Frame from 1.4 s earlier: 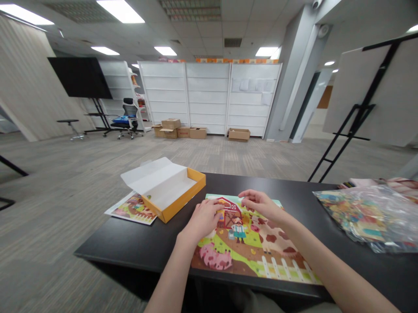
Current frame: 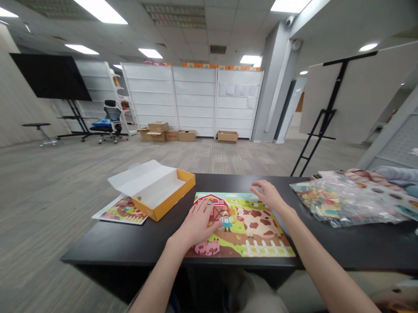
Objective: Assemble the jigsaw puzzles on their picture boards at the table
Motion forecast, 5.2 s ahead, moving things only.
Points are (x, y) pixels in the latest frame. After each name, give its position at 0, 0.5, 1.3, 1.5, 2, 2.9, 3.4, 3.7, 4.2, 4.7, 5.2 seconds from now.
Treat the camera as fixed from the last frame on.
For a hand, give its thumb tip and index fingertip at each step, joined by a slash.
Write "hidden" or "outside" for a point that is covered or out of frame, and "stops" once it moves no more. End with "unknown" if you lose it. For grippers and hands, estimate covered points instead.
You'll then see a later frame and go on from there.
farm picture puzzle board: (236, 223) (236, 218) (238, 203) (238, 203) (239, 203) (238, 203) (237, 203) (236, 209) stops
clear plastic puzzle bag: (330, 201) (330, 201) (330, 201) (330, 201) (330, 201) (330, 201) (330, 201) (330, 201) (333, 202) (325, 193) (306, 176)
left hand: (222, 222)/(216, 208) (222, 228)/(220, 210) (227, 208)/(223, 196) (226, 208)/(223, 195) (227, 208)/(223, 195) (227, 207)/(223, 195) (225, 210)/(222, 196) (224, 215)/(221, 200) (223, 218)/(221, 202) (225, 213)/(217, 200) (222, 209)/(220, 198)
right hand: (250, 187)/(251, 187) (244, 228)/(245, 208) (244, 209)/(245, 195) (243, 208)/(245, 195) (243, 208)/(245, 195) (243, 208)/(244, 195) (244, 209)/(245, 196) (245, 214)/(246, 199) (379, 210)/(384, 207) (350, 188)/(357, 186) (331, 162)/(326, 151)

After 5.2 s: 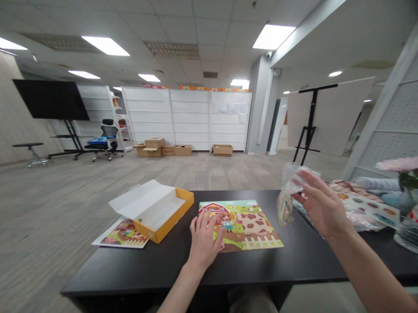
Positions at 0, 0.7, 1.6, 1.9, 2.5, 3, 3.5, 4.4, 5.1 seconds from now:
clear plastic puzzle bag: (293, 191) (220, 199) (222, 213) (221, 217) (220, 216) (224, 214) (212, 210) (202, 203) (223, 212)
handful of puzzle pieces: hidden hidden hidden hidden (203, 195) (199, 191) (210, 176) (242, 196) (240, 211)
left hand: (221, 228)/(218, 216) (201, 203)/(198, 197) (199, 201)/(196, 194) (203, 206)/(201, 198) (208, 206)/(202, 198) (208, 205)/(204, 199) (196, 204)/(191, 198) (191, 201)/(185, 195) (208, 206)/(201, 198)
right hand: (304, 184)/(301, 174) (247, 206)/(246, 192) (212, 189)/(208, 188) (206, 198)/(208, 201) (209, 201)/(205, 195) (208, 197)/(203, 194) (224, 180)/(223, 178) (253, 197)/(252, 197) (249, 197)/(247, 199)

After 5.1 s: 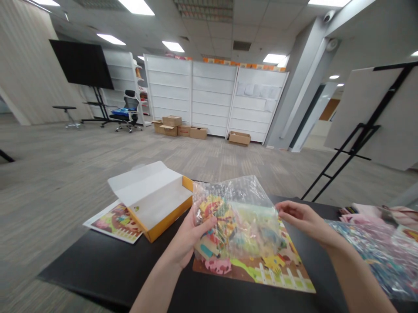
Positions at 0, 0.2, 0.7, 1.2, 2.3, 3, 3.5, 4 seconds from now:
clear plastic puzzle bag: (234, 218) (233, 219) (238, 221) (240, 225) (212, 198) (227, 208) (244, 228) (247, 230)
handful of puzzle pieces: hidden hidden (226, 212) (226, 213) (254, 230) hidden hidden hidden
left hand: (218, 218)/(209, 199) (220, 218)/(214, 203) (225, 220)/(220, 206) (228, 224)/(222, 207) (198, 204)/(193, 190) (211, 214)/(201, 193) (228, 230)/(224, 206) (231, 240)/(227, 207)
right hand: (276, 214)/(271, 212) (254, 215)/(245, 210) (228, 222)/(223, 213) (226, 219)/(222, 212) (249, 228)/(249, 220) (262, 199)/(258, 200) (227, 216)/(221, 204) (226, 217)/(221, 207)

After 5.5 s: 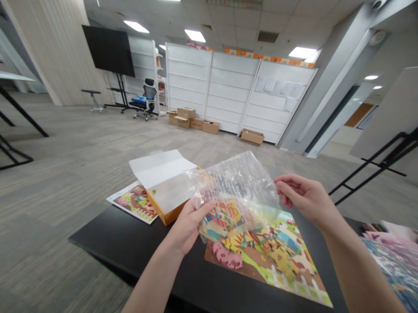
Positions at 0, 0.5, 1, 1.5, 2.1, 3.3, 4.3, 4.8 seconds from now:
clear plastic puzzle bag: (235, 197) (235, 199) (238, 201) (243, 217) (252, 229) (254, 208) (231, 185) (254, 209)
handful of puzzle pieces: hidden hidden hidden (237, 225) (228, 229) (248, 196) (236, 236) hidden
left hand: (218, 200)/(218, 192) (220, 199)/(221, 193) (222, 201)/(222, 195) (226, 201)/(227, 197) (230, 206)/(231, 197) (226, 211)/(227, 197) (215, 204)/(213, 187) (232, 211)/(234, 199)
right hand: (272, 188)/(268, 189) (279, 185)/(274, 182) (273, 190)/(266, 186) (252, 224)/(252, 235) (231, 237)/(218, 230) (255, 193)/(251, 190) (266, 191)/(267, 195) (245, 223)/(229, 209)

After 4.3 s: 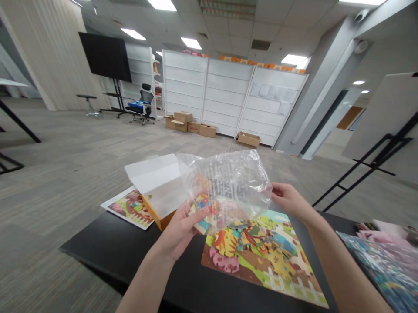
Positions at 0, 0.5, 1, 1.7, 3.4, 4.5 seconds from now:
clear plastic puzzle bag: (227, 189) (249, 212) (247, 212) (201, 175) hidden outside
handful of puzzle pieces: hidden (222, 226) (234, 219) (253, 252) (253, 255) (253, 255)
left hand: (210, 208)/(208, 191) (227, 214)/(230, 202) (218, 205)/(222, 200) (179, 188)/(194, 185) (225, 241)/(229, 231) (233, 261)/(233, 238)
right hand: (261, 193)/(262, 197) (239, 225)/(224, 212) (235, 217)/(231, 211) (254, 254)/(246, 245) unknown

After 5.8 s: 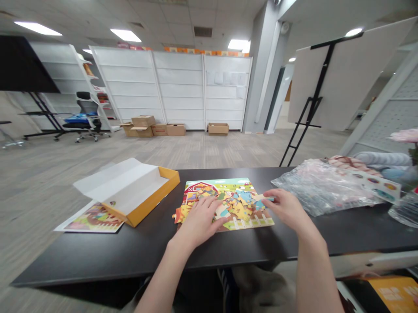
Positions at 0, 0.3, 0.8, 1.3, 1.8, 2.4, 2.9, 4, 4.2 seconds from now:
blue and cream puzzle piece: (259, 202) (275, 208) (275, 213) (275, 213) (275, 213) (274, 211) (280, 216) (225, 209) (226, 207)
cream puzzle piece with teal stripe: (223, 210) (221, 211) (219, 201) (214, 198) (221, 198) (215, 199) (214, 200) (209, 205) (209, 205)
left hand: (227, 218)/(224, 206) (226, 218)/(224, 204) (217, 199)/(216, 190) (217, 204)/(209, 193) (221, 202)/(216, 195) (223, 208)/(218, 192) (221, 208)/(214, 190) (218, 213)/(212, 201) (219, 211)/(211, 202)
right hand: (264, 199)/(263, 197) (279, 206)/(275, 201) (262, 195)/(261, 193) (225, 194)/(227, 200) (227, 197)/(230, 197) (272, 212)/(272, 203) (273, 214)/(277, 207) (220, 204)/(224, 199) (222, 201)/(225, 196)

